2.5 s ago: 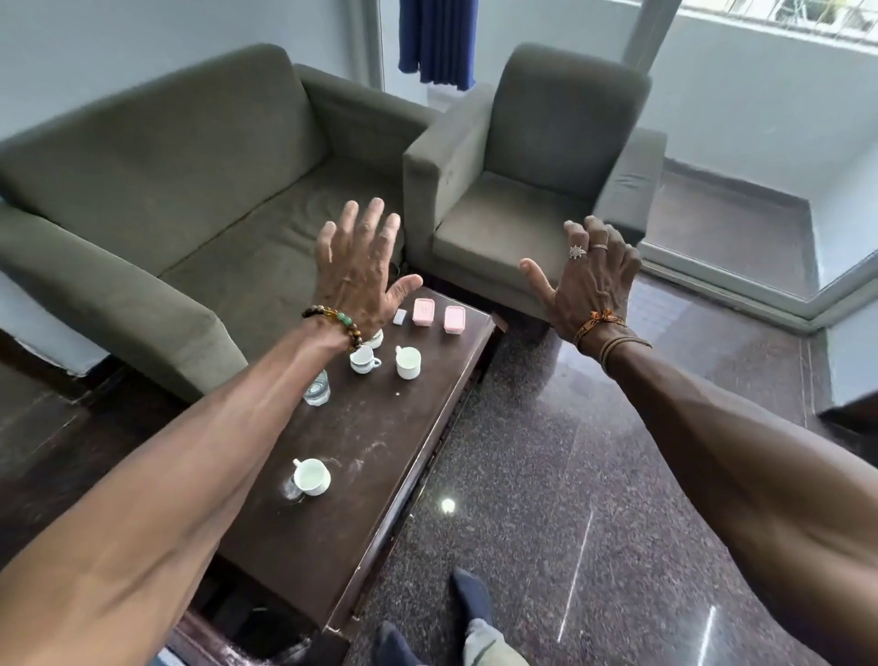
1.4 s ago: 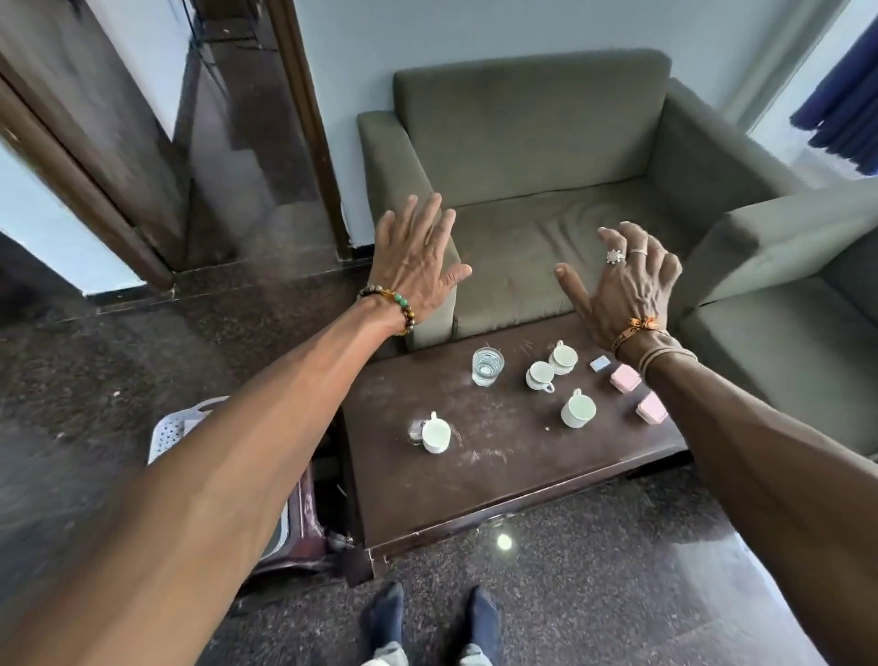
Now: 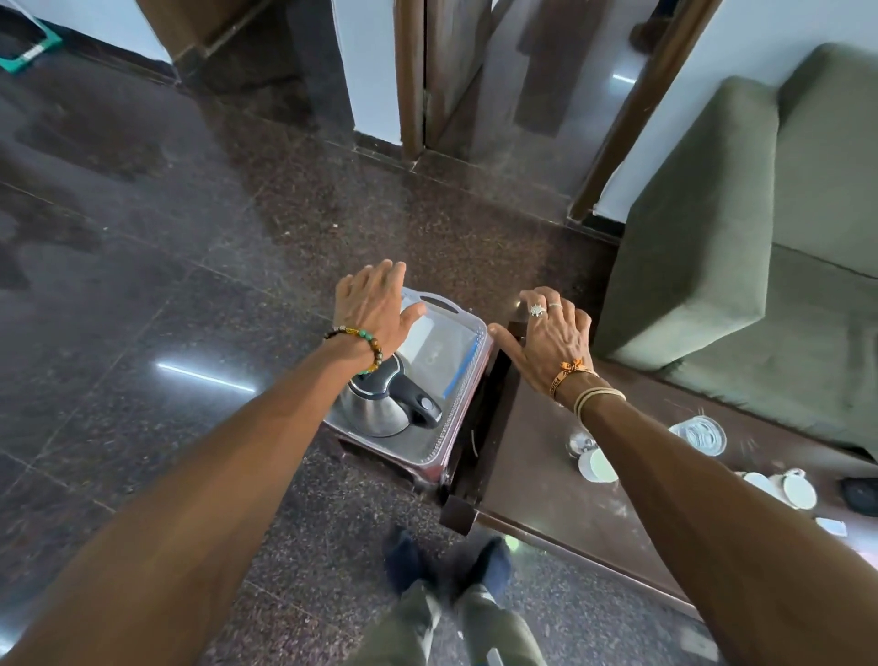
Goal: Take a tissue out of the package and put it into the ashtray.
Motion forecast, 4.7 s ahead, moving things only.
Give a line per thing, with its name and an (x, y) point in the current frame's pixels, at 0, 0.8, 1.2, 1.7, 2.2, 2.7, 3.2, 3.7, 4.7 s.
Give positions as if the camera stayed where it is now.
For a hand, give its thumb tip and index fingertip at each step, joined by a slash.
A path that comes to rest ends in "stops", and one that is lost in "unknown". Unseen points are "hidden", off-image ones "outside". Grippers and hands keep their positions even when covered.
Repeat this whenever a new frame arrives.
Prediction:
translucent zip bag with blue seal: (440, 349) (440, 349) (440, 349) (440, 349) (426, 348) (426, 342) (441, 270) (493, 195) (567, 172)
white folded tissue: (418, 334) (418, 334) (418, 334) (418, 334) (411, 335) (408, 330) (423, 261) (463, 186) (563, 191)
left hand: (419, 304)/(397, 266) (418, 301)/(402, 282) (415, 318)/(405, 300) (409, 317)/(398, 299) (408, 317)/(404, 313) (389, 298)/(400, 299) (390, 245)/(401, 248) (432, 128)/(435, 130) (563, 139)/(549, 146)
right hand: (494, 324)/(525, 298) (463, 305)/(483, 288) (447, 322)/(461, 312) (457, 338)/(471, 329) (457, 343)/(468, 323) (458, 333)/(463, 325) (493, 271)/(483, 262) (555, 154)/(552, 152) (572, 113)/(619, 92)

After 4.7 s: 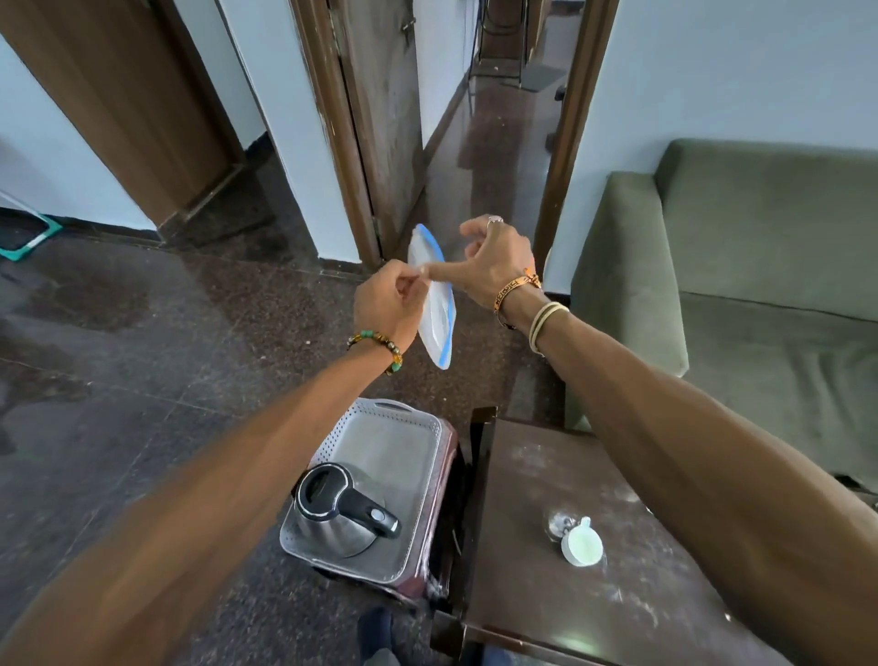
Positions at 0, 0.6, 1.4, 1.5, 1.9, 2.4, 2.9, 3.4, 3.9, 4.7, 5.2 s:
translucent zip bag with blue seal: (434, 299) (451, 338) (467, 331) (470, 331) (461, 342) (461, 359) (427, 345) (401, 347) (391, 361) (387, 431) (384, 440)
white folded tissue: (431, 316) (443, 346) (438, 342) (438, 342) (435, 340) (437, 351) (462, 348) (489, 334) (450, 367) (416, 445) (411, 463)
left hand: (425, 276)/(418, 281) (425, 311)/(423, 316) (469, 339)/(468, 343) (482, 348)/(474, 349) (417, 314)/(416, 333) (404, 324)/(426, 336) (363, 328)/(377, 337) (380, 338)/(368, 328) (360, 346)/(351, 344) (341, 435)/(342, 404) (345, 457)/(342, 435)
right hand: (417, 262)/(460, 236) (476, 315)/(479, 296) unknown

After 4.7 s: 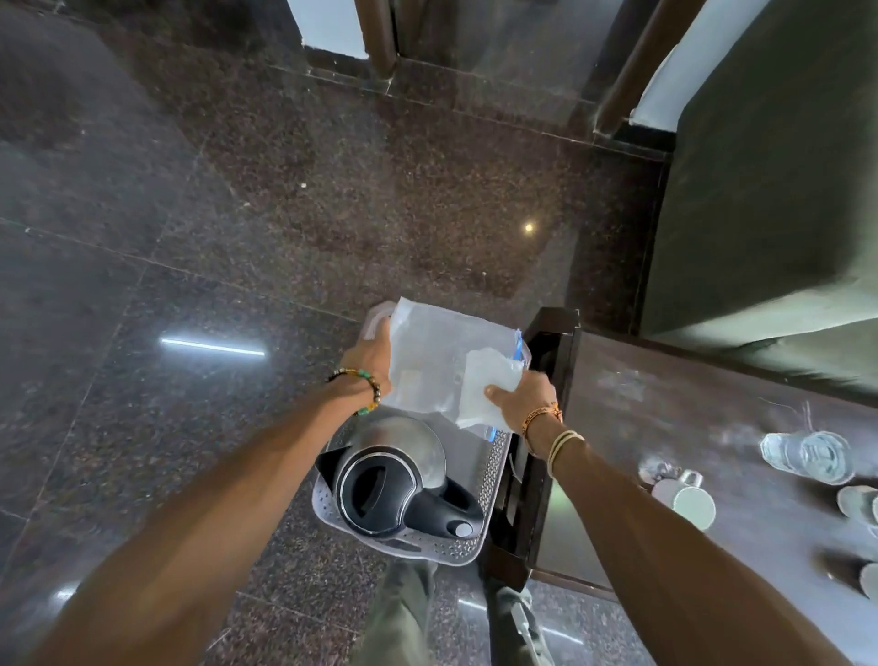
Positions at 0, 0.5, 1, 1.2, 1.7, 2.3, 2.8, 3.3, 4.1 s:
translucent zip bag with blue seal: (446, 360) (440, 368) (439, 361) (452, 378) stops
white folded tissue: (490, 384) (479, 402) (473, 380) (474, 376) (479, 370) (585, 340) outside outside outside
left hand: (383, 369)/(380, 320) (389, 396)/(382, 362) (425, 390)/(439, 364) (423, 400)/(436, 363) (433, 376)/(438, 353) (558, 356)/(545, 345) outside outside outside
right hand: (487, 387)/(505, 387) (480, 406)/(502, 403) (478, 376)/(491, 393) (473, 376)/(487, 380) (476, 368)/(491, 374) (581, 335)/(584, 325) outside outside outside

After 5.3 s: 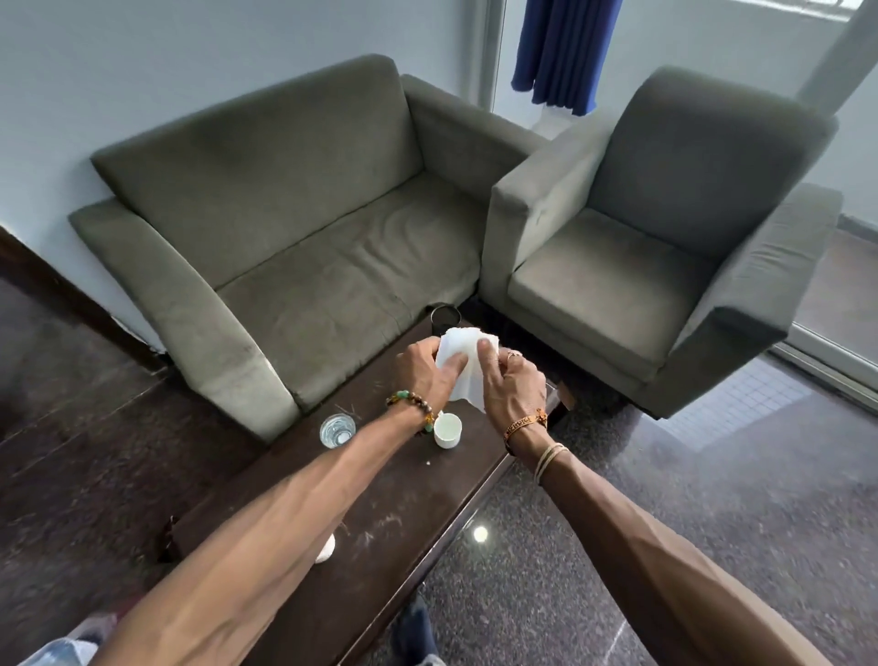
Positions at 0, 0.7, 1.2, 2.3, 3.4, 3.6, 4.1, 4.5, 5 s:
white folded tissue: (466, 360) (527, 308) (514, 312) (444, 287) (442, 308) (443, 315) stops
left hand: (468, 355)/(451, 364) (527, 303)/(508, 318) (509, 320)/(499, 333) (444, 292)/(443, 305) (436, 313)/(437, 320) (436, 318)/(433, 324) (439, 321)/(436, 325) (442, 322)/(435, 321) (442, 315)/(433, 303)
right hand: (488, 337)/(494, 384) (537, 297)/(540, 311) (521, 306)/(531, 316) (446, 288)/(447, 298) (450, 305)/(450, 307) (453, 312)/(453, 313) (450, 314)/(450, 315) (452, 317)/(451, 313) (460, 303)/(458, 294)

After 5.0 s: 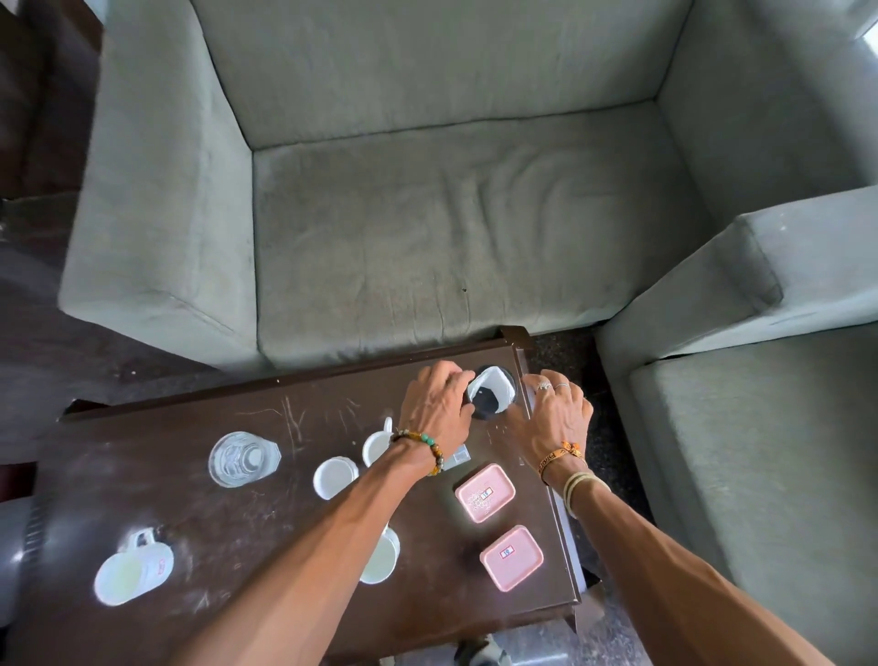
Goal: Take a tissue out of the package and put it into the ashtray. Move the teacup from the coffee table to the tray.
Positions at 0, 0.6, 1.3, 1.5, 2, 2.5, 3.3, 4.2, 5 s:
left hand: (468, 407)/(469, 375) (445, 385)/(460, 333) (391, 551)/(411, 424) outside/(421, 616) unknown
right hand: (514, 402)/(527, 378) (548, 403)/(578, 354) (605, 647)/outside outside unknown

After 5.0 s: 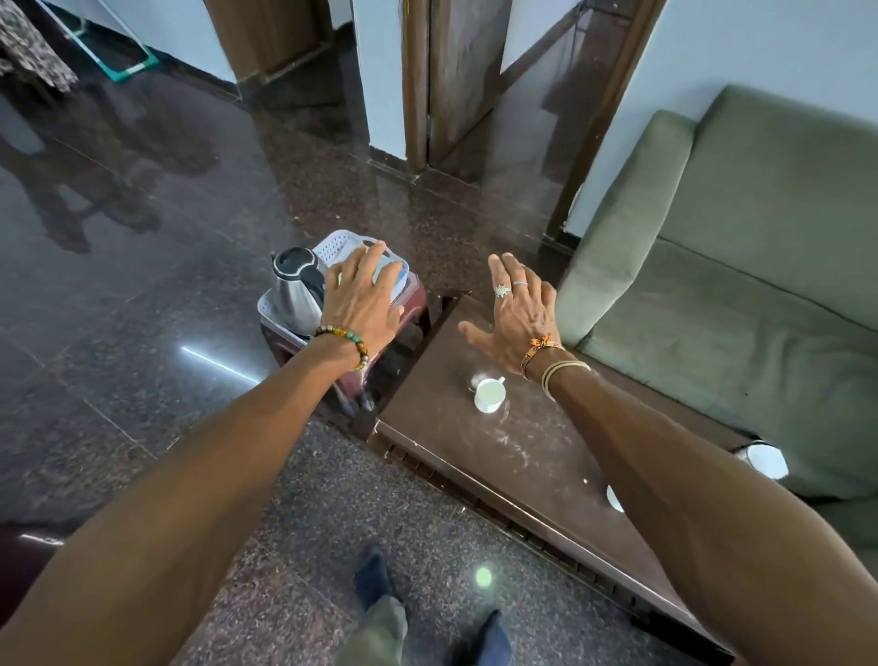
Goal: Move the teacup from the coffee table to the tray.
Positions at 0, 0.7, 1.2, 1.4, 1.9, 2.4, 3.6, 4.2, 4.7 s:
white teacup: (488, 394) (488, 394) (488, 394) (488, 394) (488, 394) (480, 390) (362, 219) (338, 226) (341, 251)
left hand: (393, 314)/(390, 270) (400, 297)/(401, 265) (446, 322)/(448, 296) (458, 345)/(461, 323) (472, 397)/(483, 375) (463, 383)/(479, 369) (340, 223)/(351, 206) (314, 221)/(327, 212) (322, 242)/(331, 240)
right hand: (462, 324)/(496, 259) (451, 307)/(483, 258) (496, 328)/(530, 295) (496, 352)/(533, 329) (487, 412)/(513, 390) (463, 386)/(490, 378) (355, 238)/(367, 203) (335, 239)/(346, 215) (339, 263)/(349, 242)

